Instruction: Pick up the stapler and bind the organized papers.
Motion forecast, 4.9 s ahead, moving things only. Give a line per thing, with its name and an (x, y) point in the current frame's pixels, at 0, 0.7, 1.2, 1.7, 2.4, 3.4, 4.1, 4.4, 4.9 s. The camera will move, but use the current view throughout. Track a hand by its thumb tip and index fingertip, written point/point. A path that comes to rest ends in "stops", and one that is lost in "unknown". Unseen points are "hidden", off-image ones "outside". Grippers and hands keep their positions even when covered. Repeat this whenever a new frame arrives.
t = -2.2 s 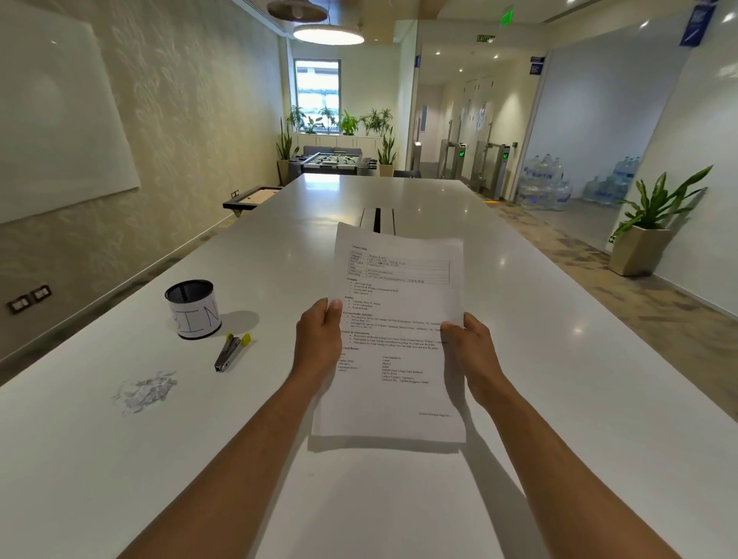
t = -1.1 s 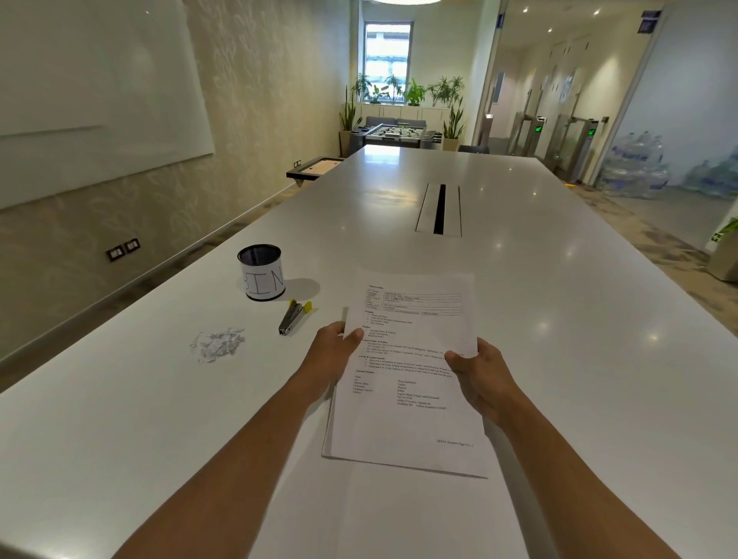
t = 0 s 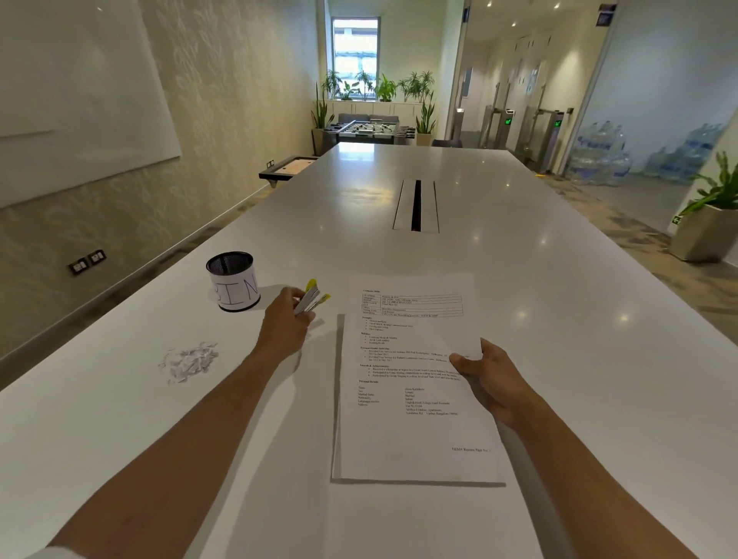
stack of printed papers: (415, 371) (442, 368) (443, 374) (445, 378) (447, 375) (464, 370) (460, 354) (476, 319) (452, 266)
yellow-tipped metal stapler: (308, 300) (341, 293) (354, 294) (358, 296) (361, 296) (354, 337) (354, 358) stops
left hand: (310, 312)/(304, 300) (341, 304)/(346, 296) (358, 283)/(350, 309) (360, 289)/(357, 308) (362, 290)/(358, 306) (365, 339)/(346, 338) (391, 300)/(376, 297) (504, 287)/(460, 255) (427, 233)/(441, 232)
right hand: (450, 361)/(445, 343) (474, 355)/(469, 333) (477, 351)/(473, 329) (480, 355)/(474, 333) (482, 354)/(475, 333) (500, 357)/(493, 336) (502, 344)/(500, 322) (493, 305)/(488, 277) (427, 331)/(446, 271)

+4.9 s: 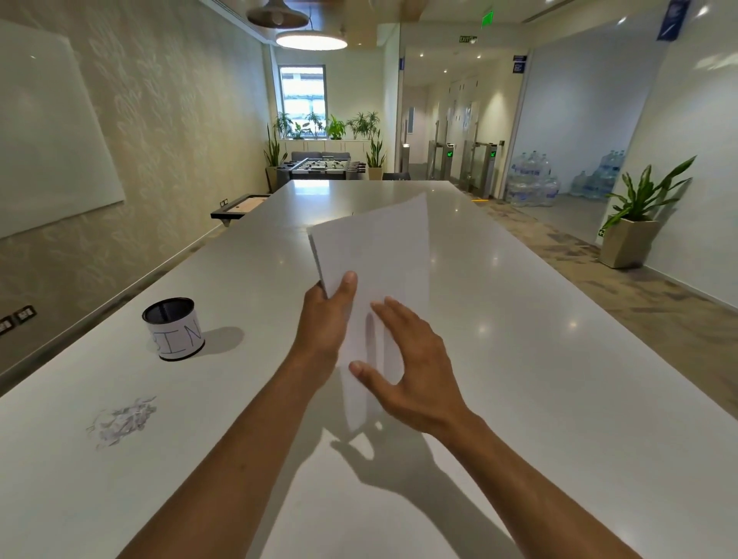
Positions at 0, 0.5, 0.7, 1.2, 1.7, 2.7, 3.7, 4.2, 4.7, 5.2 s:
stack of printed papers: (375, 297) (392, 355) (391, 351) (389, 359) (391, 363) (388, 373) (420, 354) (403, 334) (429, 355) (444, 372)
left hand: (349, 269)/(362, 267) (339, 292)/(345, 276) (337, 297)/(341, 278) (333, 298)/(338, 278) (336, 299)/(340, 278) (329, 296)/(335, 287) (439, 331)/(410, 294) (380, 300)/(388, 285) (376, 318)/(377, 309) (394, 345)/(387, 339)
right hand: (355, 361)/(371, 302) (466, 258)/(454, 268) (455, 271)/(450, 276) (456, 262)/(443, 274) (461, 263)/(449, 272) (471, 275)/(448, 274) (421, 276)/(417, 278) (426, 296)/(440, 275) (473, 337)/(480, 329) (491, 365)/(484, 349)

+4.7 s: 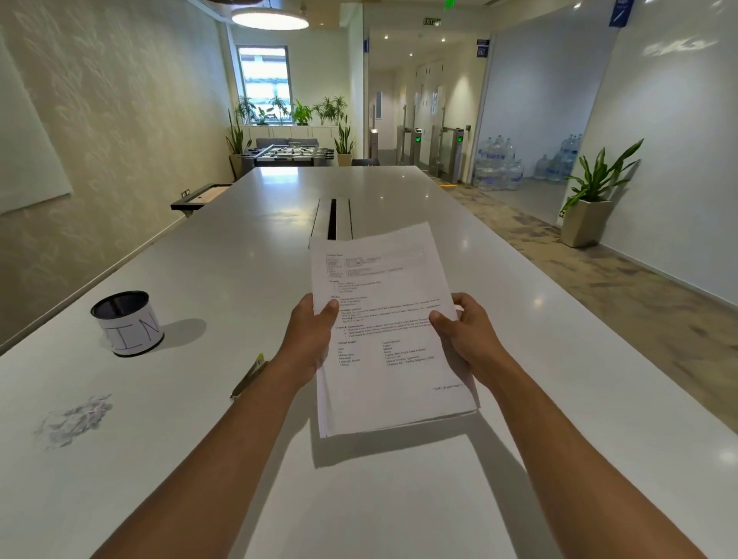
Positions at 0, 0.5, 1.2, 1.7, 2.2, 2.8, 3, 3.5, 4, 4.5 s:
stack of printed papers: (387, 332) (403, 353) (421, 349) (422, 346) (424, 343) (425, 335) (429, 327) stops
yellow-tipped metal stapler: (249, 377) (249, 377) (249, 377) (249, 377) (249, 377) (249, 377) (235, 390) (301, 354) (401, 334) (432, 341)
left hand: (335, 299)/(336, 291) (357, 326)/(351, 320) (377, 316)/(378, 308) (381, 318)/(382, 319) (412, 336)/(395, 319) (345, 343)/(331, 320) (293, 361)/(270, 346) (304, 356)/(289, 345) (400, 334)/(407, 329) (377, 370)/(378, 346)
right hand: (430, 313)/(437, 305) (449, 339)/(444, 324) (468, 327)/(466, 324) (472, 333)/(471, 328) (441, 330)/(450, 324) (426, 325)/(430, 322) (400, 352)/(408, 343) (397, 355)/(405, 344) (401, 328)/(390, 335) (438, 333)/(443, 332)

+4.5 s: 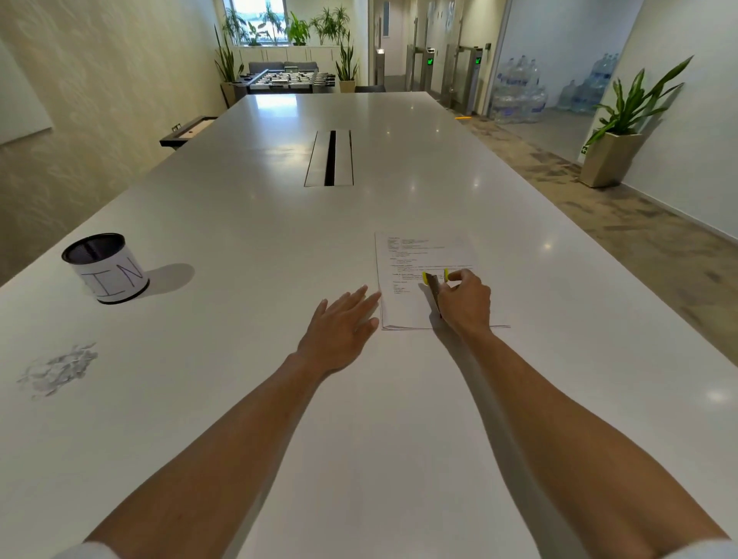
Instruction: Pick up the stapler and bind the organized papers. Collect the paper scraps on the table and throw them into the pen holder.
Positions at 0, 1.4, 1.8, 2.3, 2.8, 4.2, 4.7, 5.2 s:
black pen holder labeled BIN: (105, 269) (105, 269) (105, 269) (105, 269) (105, 269) (78, 307) (72, 316) (71, 327)
pile of paper scraps: (60, 369) (60, 369) (60, 369) (60, 369) (87, 364) hidden outside (46, 302)
left hand: (375, 319)/(377, 293) (379, 335)/(383, 311) (250, 330)/(254, 316) (93, 382)/outside (97, 352)/(83, 322) (82, 348)/(51, 384) outside (1, 237)/(47, 273)
right hand: (443, 280)/(448, 278) (418, 295)/(437, 290) (340, 295)/(354, 280) (158, 337)/(178, 305) (94, 298)/(123, 246) (60, 315)/(81, 299) (59, 324)/(79, 306) (52, 332)/(73, 309)

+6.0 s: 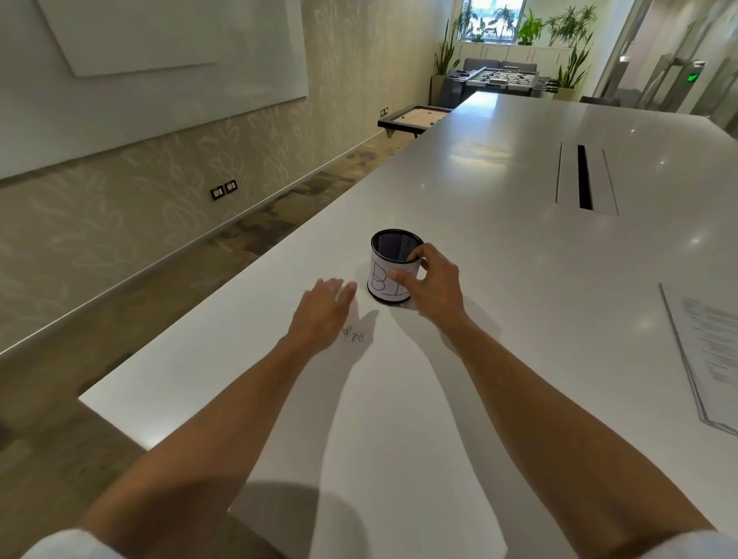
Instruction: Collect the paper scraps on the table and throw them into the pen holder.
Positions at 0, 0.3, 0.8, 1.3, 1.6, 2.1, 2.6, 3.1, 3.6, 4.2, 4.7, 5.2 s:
black pen holder labeled BIN: (393, 267) (389, 260) (386, 254) stops
pile of paper scraps: (353, 334) hidden hidden hidden (371, 331) (371, 332) (374, 333) hidden hidden (383, 271) (389, 223) hidden
left hand: (351, 283)/(343, 297) (379, 319)/(351, 296) (394, 301)/(393, 296) (364, 329)/(370, 305) (363, 341)/(367, 311) (359, 336)/(355, 314) (370, 336)/(366, 334) (376, 330)/(373, 333) (362, 323)/(366, 327) (373, 270)/(379, 275) (373, 221)/(384, 219) (375, 227)/(376, 225)
right hand: (390, 274)/(407, 266) (387, 266)/(402, 257) (425, 275)/(421, 248) (390, 323)/(378, 304) (397, 334)/(382, 321) (401, 341)/(398, 313) (384, 340)/(394, 329) (376, 333)/(378, 336) (384, 321)/(384, 324) (388, 271)/(387, 274) (405, 224)/(391, 223) (404, 222)/(398, 222)

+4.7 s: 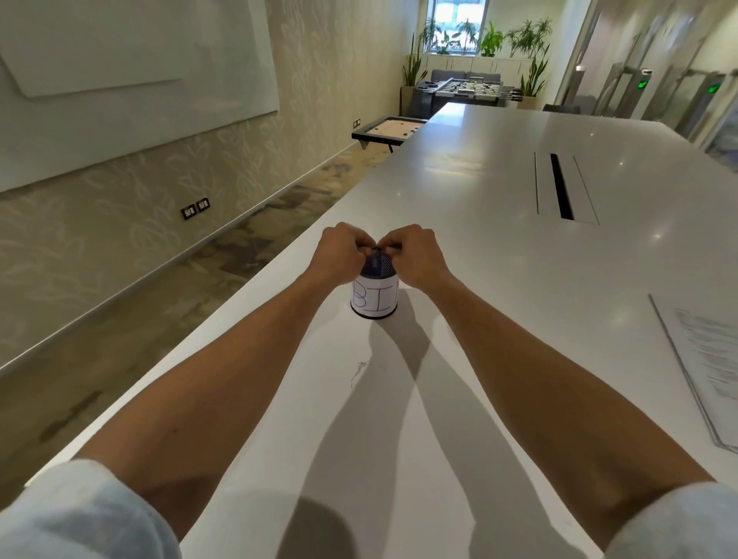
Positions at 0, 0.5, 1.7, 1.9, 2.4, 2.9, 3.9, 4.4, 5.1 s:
left hand: (360, 250)/(372, 247) (363, 257)/(364, 255) (346, 368)/(353, 365) (351, 367)/(357, 368) (365, 370)/(359, 347) (369, 369)/(371, 365) (358, 364)/(365, 369) (368, 314)/(367, 315) (366, 234)/(370, 230)
right hand: (395, 251)/(379, 250) (394, 250)/(388, 251) (406, 365)/(396, 368) (389, 367)/(383, 373) (402, 354)/(384, 347) (397, 354)/(392, 356) (398, 350)/(392, 356) (394, 349)/(387, 355) (394, 350)/(386, 351)

